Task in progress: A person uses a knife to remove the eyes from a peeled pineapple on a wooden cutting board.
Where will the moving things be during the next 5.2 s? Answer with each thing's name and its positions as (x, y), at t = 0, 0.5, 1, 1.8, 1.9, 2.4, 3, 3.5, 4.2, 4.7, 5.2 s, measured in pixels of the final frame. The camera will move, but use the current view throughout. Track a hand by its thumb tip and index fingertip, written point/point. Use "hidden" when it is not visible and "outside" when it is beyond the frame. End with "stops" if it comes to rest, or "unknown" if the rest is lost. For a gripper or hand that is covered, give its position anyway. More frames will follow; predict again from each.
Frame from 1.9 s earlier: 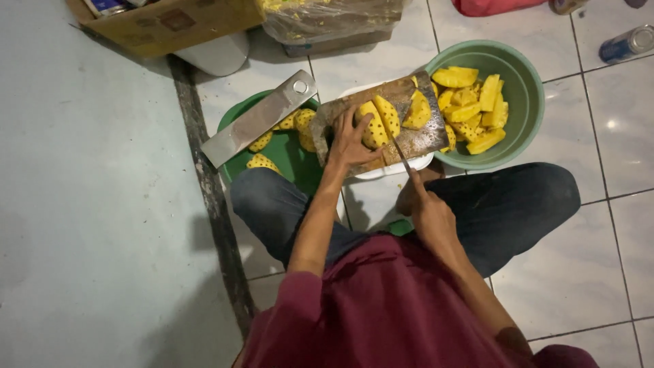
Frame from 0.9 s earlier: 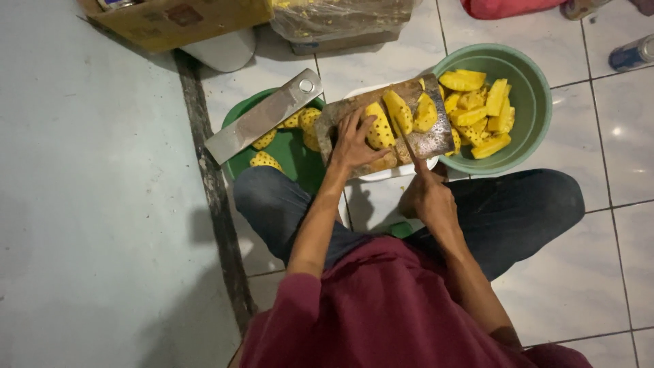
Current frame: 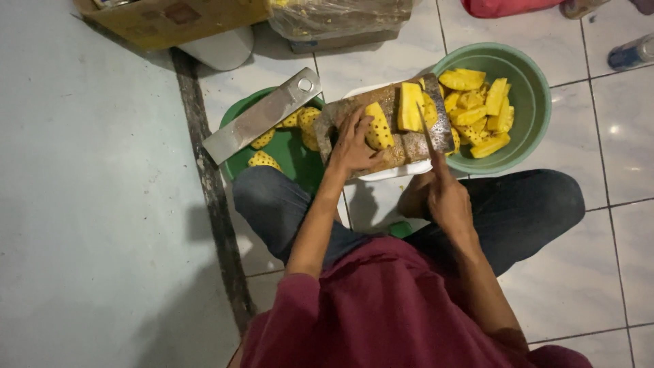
kitchen knife: (428, 141) (408, 156) (407, 164) (421, 158) (419, 159) (406, 151) (404, 145) (400, 143) (391, 122) (399, 143) (399, 138)
left hand: (386, 148)/(375, 115) (387, 145)/(368, 111) (385, 145)/(368, 104) (387, 150)/(367, 107) (388, 150)/(367, 108) (389, 151)/(369, 106) stops
right hand: (433, 186)/(435, 151) (414, 188)/(412, 154) (419, 195)/(414, 165) (432, 195)/(430, 161) (428, 195)/(426, 160) (417, 187)/(408, 157) (418, 184)/(413, 153) (416, 180)/(408, 152) (403, 156)/(395, 126) (409, 180)/(404, 150) (412, 174)/(406, 145)

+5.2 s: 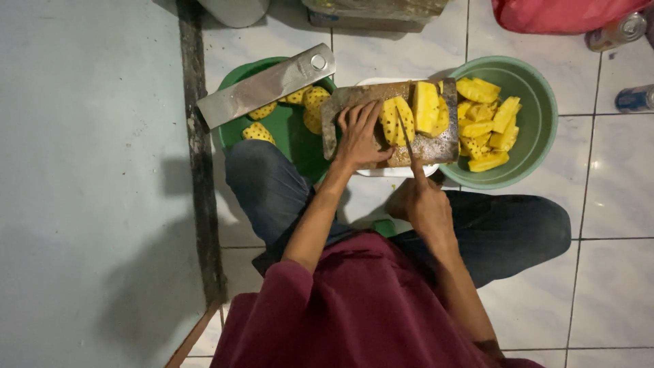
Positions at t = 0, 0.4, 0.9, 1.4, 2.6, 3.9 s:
kitchen knife: (409, 147) (401, 116) (403, 136) (404, 141) (405, 145) (414, 182)
left hand: (392, 148)/(383, 100) (375, 141)/(385, 94) (393, 148)/(384, 99) (392, 153)/(388, 101) (392, 148)/(385, 99) (394, 155)/(384, 105)
right hand: (414, 186)/(414, 155) (408, 154)/(405, 118) (403, 175)/(406, 140) (402, 173)/(404, 141) (410, 185)/(409, 147) (420, 218)/(420, 187)

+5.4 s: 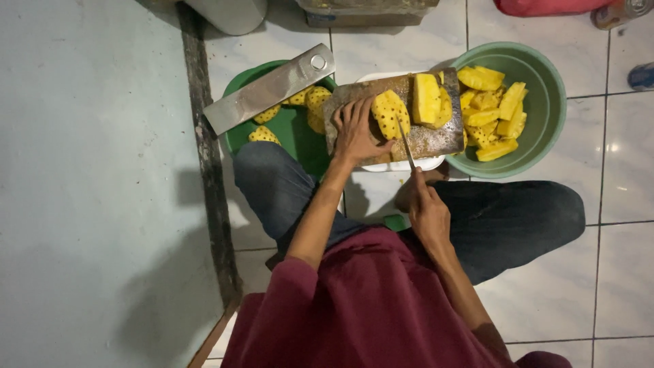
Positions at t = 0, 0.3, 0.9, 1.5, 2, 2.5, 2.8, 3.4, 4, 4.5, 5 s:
kitchen knife: (411, 162) (408, 159) (405, 153) (405, 151) (417, 167) (410, 155) (407, 151) (396, 119) (427, 184) (409, 152) (393, 115)
left hand: (394, 139)/(376, 95) (393, 139)/(375, 96) (393, 140)/(375, 96) (393, 141)/(374, 96) (393, 139)/(374, 96) (394, 141)/(375, 96) (393, 141)/(375, 96) (381, 144)/(375, 94) (392, 141)/(374, 97) (388, 141)/(374, 96) (385, 141)/(372, 94)
right hand: (417, 198)/(416, 168) (418, 197)/(414, 168) (413, 193)/(411, 161) (413, 186)/(408, 152) (423, 207)/(424, 178) (418, 195)/(416, 164) (417, 197)/(414, 164) (406, 154)/(400, 121) (430, 221)/(433, 195) (420, 191)/(419, 164) (405, 148)/(399, 120)

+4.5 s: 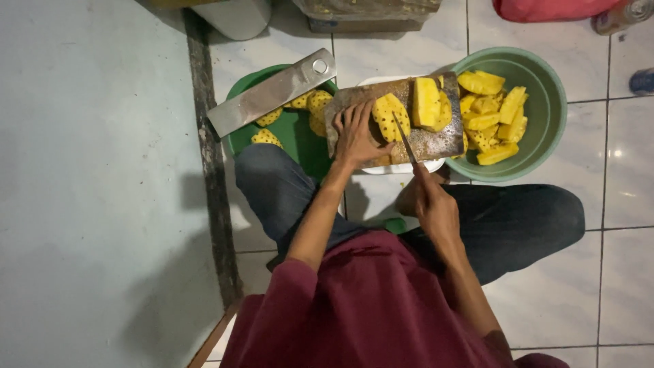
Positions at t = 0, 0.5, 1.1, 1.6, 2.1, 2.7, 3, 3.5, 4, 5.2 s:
kitchen knife: (411, 154) (394, 117) (413, 177) (409, 151) (399, 121) (413, 156) (421, 182) (403, 139) (416, 145) (410, 150)
right hand: (422, 193)/(421, 166) (406, 150)/(400, 122) (424, 215)/(421, 190) (420, 190)/(416, 162) (407, 156)/(403, 128) (420, 187)/(414, 160) (430, 219)/(429, 192) (417, 176)/(410, 149) (429, 180)/(421, 155) (420, 194)/(417, 162)

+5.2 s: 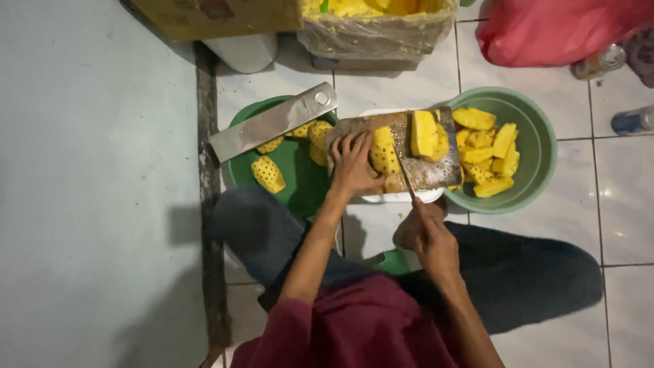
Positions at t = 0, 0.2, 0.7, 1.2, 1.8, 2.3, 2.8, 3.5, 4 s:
kitchen knife: (409, 186) (403, 178) (409, 179) (405, 180) (404, 170) (395, 147) (400, 144) (409, 165) (411, 141)
peeled pineapple chunk with dark eyes: (384, 150) (384, 147) (388, 142) stops
left hand: (384, 175)/(373, 131) (384, 174)/(374, 125) (392, 168)/(376, 123) (394, 166)/(377, 121) (393, 168)/(378, 123) (388, 167)/(375, 123) (379, 166)/(376, 123) (394, 164)/(374, 122) (392, 163)/(376, 122)
right hand: (419, 232)/(416, 199) (410, 224)/(410, 189) (413, 215)/(416, 187) (409, 213)/(412, 187) (408, 197)/(408, 170) (406, 175)/(400, 152) (413, 171)/(402, 153) (420, 193)/(414, 170) (416, 174)/(408, 154)

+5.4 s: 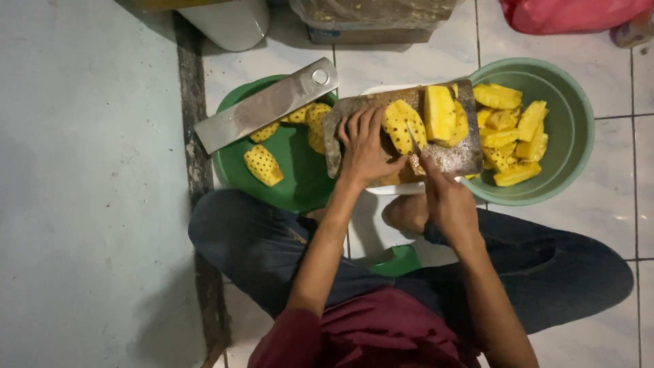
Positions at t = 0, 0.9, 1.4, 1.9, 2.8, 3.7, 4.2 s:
kitchen knife: (418, 152) (446, 193) (430, 185) (412, 146) (434, 202) (430, 169) (413, 136)
right hand: (428, 182)/(421, 156) (450, 236)/(453, 210) (438, 219)/(435, 195) (422, 173)/(415, 149) (446, 242)/(446, 214) (443, 209)/(441, 182) (424, 165)/(415, 141)

